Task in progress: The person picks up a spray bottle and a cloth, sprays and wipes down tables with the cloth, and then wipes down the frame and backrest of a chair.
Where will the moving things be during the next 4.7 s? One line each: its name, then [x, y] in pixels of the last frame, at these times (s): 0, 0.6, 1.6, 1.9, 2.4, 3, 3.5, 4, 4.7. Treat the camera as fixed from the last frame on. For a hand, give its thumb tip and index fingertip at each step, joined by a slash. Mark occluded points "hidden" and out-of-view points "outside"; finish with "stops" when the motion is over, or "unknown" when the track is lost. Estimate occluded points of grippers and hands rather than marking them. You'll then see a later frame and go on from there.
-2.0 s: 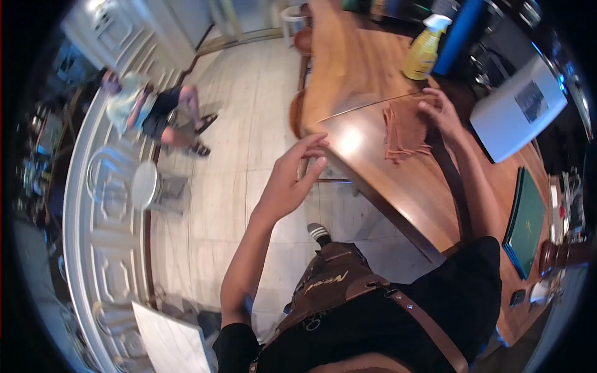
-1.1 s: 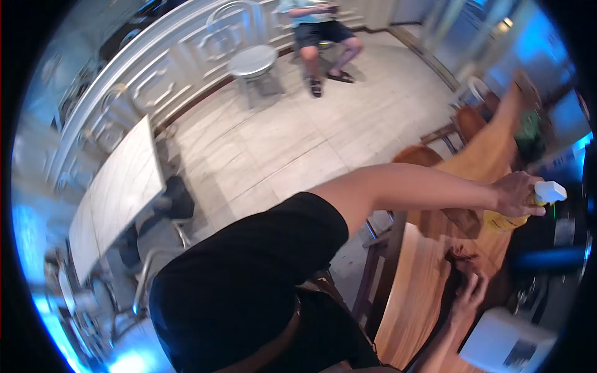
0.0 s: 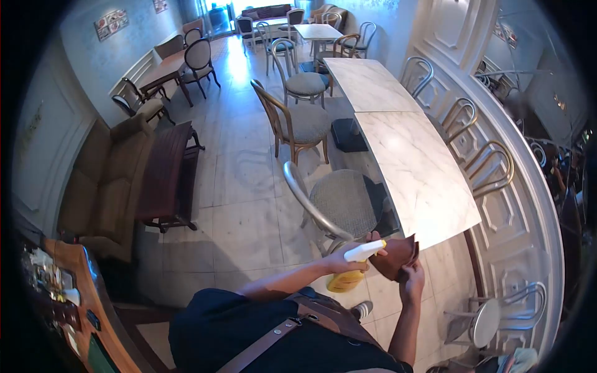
yellow spray bottle: [353, 269] [427, 245] [423, 201] [423, 199] [419, 175] [430, 208] [435, 229] [413, 250] [421, 231]
brown cloth: [396, 257] [444, 253] [461, 227] [464, 219] [467, 211] [467, 210] [464, 215] [435, 215] [438, 224]
left hand: [369, 269]/[384, 248] [443, 237]/[443, 228] [438, 194]/[432, 192] [434, 190]/[431, 189] [427, 160]/[424, 161] [437, 198]/[434, 198] [443, 222]/[440, 221] [420, 239]/[419, 238] [425, 220]/[422, 217]
right hand: [403, 266]/[406, 251] [448, 253]/[451, 246] [467, 224]/[465, 221] [471, 215]/[468, 213] [473, 208]/[470, 204] [474, 206]/[469, 203] [466, 214]/[465, 209] [438, 218]/[437, 215] [441, 225]/[438, 222]

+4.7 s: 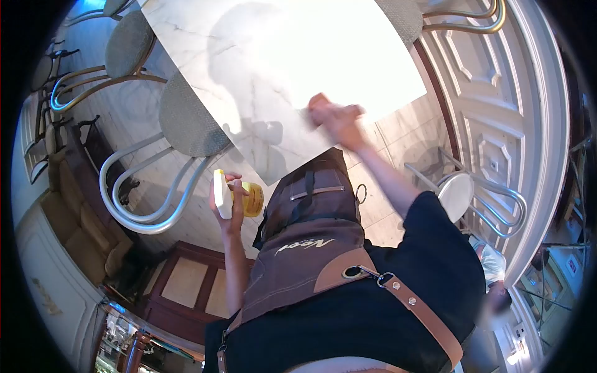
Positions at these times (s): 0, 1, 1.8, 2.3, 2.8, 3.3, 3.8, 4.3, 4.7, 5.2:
yellow spray bottle: [241, 198] [240, 199] [244, 201] [249, 200] [247, 201] [256, 199] [252, 226] [253, 237] [253, 221] [260, 206]
brown cloth: [325, 111] [358, 18] outside [238, 62] [257, 110] [398, 56] [372, 94] [269, 167] [373, 17] [213, 114]
left hand: [238, 181]/[232, 178] [233, 185]/[226, 182] [239, 188]/[231, 185] [243, 189]/[235, 186] [242, 186]/[235, 183] [249, 184]/[242, 179] [246, 212]/[240, 207] [247, 223]/[241, 220] [247, 207]/[241, 205] [251, 196]/[244, 195]
right hand: [327, 119]/[321, 113] [344, 23]/[349, 10] outside [247, 72]/[234, 70] [266, 111]/[252, 102] [380, 56]/[388, 43] [361, 104]/[364, 89] [278, 177]/[264, 178] [351, 21]/[358, 6] [220, 124]/[207, 121]

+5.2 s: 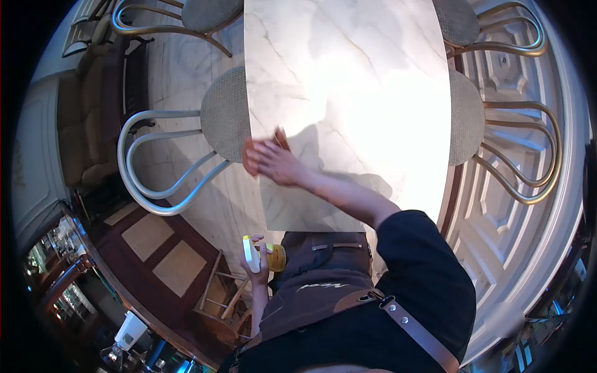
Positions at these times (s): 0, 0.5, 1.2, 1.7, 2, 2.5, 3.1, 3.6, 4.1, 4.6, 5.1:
yellow spray bottle: [266, 256] [260, 263] [263, 266] [267, 257] [264, 254] [252, 269] [233, 278] [199, 271] [144, 238] [111, 177] [113, 89]
brown cloth: [264, 153] [397, 43] [421, 49] [282, 156] [446, 116] [285, 221] [279, 225] [198, 247] [135, 211] [139, 121] [158, 87]
left hand: [263, 245]/[257, 241] [253, 254]/[246, 250] [257, 257]/[250, 253] [261, 246]/[255, 242] [261, 246]/[254, 241] [249, 262]/[244, 258] [229, 269]/[223, 264] [196, 264]/[193, 259] [141, 230]/[138, 227] [113, 168]/[112, 163] [116, 89]/[119, 82]
right hand: [266, 167]/[256, 156] [379, 46]/[385, 32] [404, 50]/[413, 37] [285, 170]/[274, 160] [428, 118]/[437, 103] [289, 233]/[277, 226] [282, 232]/[275, 227] [197, 248]/[196, 239] [134, 213]/[133, 202] [137, 124]/[143, 113] [154, 92]/[165, 83]

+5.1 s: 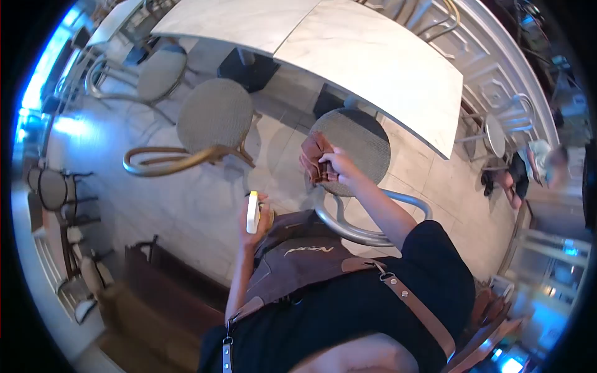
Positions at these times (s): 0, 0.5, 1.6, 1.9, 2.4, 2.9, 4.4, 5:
yellow spray bottle: [258, 214] [223, 113] [234, 47] [233, 59] [246, 52] [259, 44] [273, 37] [262, 46]
brown cloth: [317, 157] [349, 69] [322, 31] [314, 59] [317, 48] [318, 9] [363, 65] [282, 42]
left hand: [266, 208]/[262, 199] [233, 108]/[233, 98] [239, 42]/[237, 40] [239, 52]/[237, 49] [250, 47]/[247, 44] [259, 42]/[254, 40] [275, 35]/[271, 33] [261, 43]/[256, 41]
right hand: [322, 160]/[319, 148] [347, 79]/[347, 72] [310, 38]/[312, 31] [317, 63]/[313, 61] [318, 53]/[310, 46] [312, 15]/[311, 7] [359, 71]/[355, 61] [283, 45]/[274, 41]

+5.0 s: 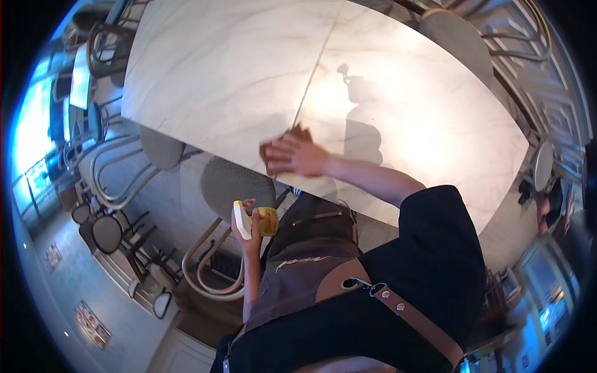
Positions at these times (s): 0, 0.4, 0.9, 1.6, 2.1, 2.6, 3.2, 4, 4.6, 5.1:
yellow spray bottle: [259, 221] [251, 243] [232, 236] [222, 218] [219, 224] [220, 221] [223, 227] [223, 233] [225, 236] [214, 236]
brown cloth: [285, 152] [296, 61] [254, 149] [244, 74] [328, 1] [276, 123] [259, 19] [273, 128] [273, 11] [217, 121]
left hand: [256, 210]/[249, 205] [246, 234]/[239, 230] [227, 225]/[222, 222] [220, 209]/[215, 205] [217, 215]/[212, 212] [216, 211]/[210, 207] [220, 218]/[214, 215] [219, 226]/[213, 223] [221, 228]/[216, 226] [212, 229]/[206, 227]
right hand: [286, 159]/[272, 155] [281, 78]/[276, 59] [258, 156]/[246, 151] [250, 86]/[241, 74] [312, 9]/outside [280, 134]/[263, 122] [251, 32]/[247, 17] [275, 142]/[264, 121] [266, 23]/[261, 8] [226, 131]/[208, 124]

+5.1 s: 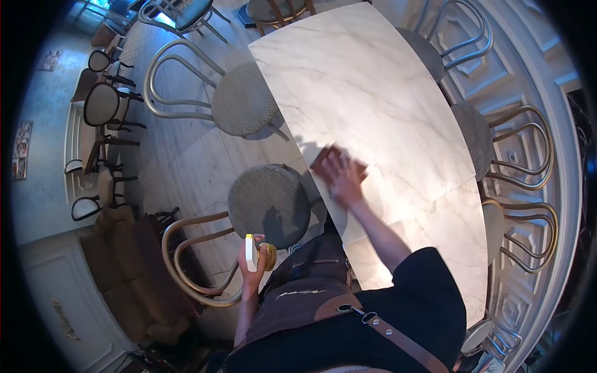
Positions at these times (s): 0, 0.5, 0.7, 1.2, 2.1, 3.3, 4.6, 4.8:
yellow spray bottle: [261, 256] [200, 281] [185, 286] [173, 286] [127, 233] [154, 107] [203, 79] [218, 70]
brown cloth: [338, 166] [383, 206] [346, 217] [314, 232] [193, 220] [238, 175] [315, 25] [273, 39]
left hand: [263, 248]/[258, 241] [185, 278]/[178, 270] [170, 284]/[164, 277] [162, 279]/[157, 270] [122, 227]/[120, 221] [160, 104]/[162, 98] [207, 74]/[205, 68] [220, 66]/[219, 61]
right hand: [335, 179]/[330, 160] [369, 204]/[383, 192] [341, 222]/[345, 207] [315, 240]/[318, 229] [190, 217]/[200, 208] [238, 174]/[247, 174] [306, 32]/[310, 20] [272, 41]/[271, 32]

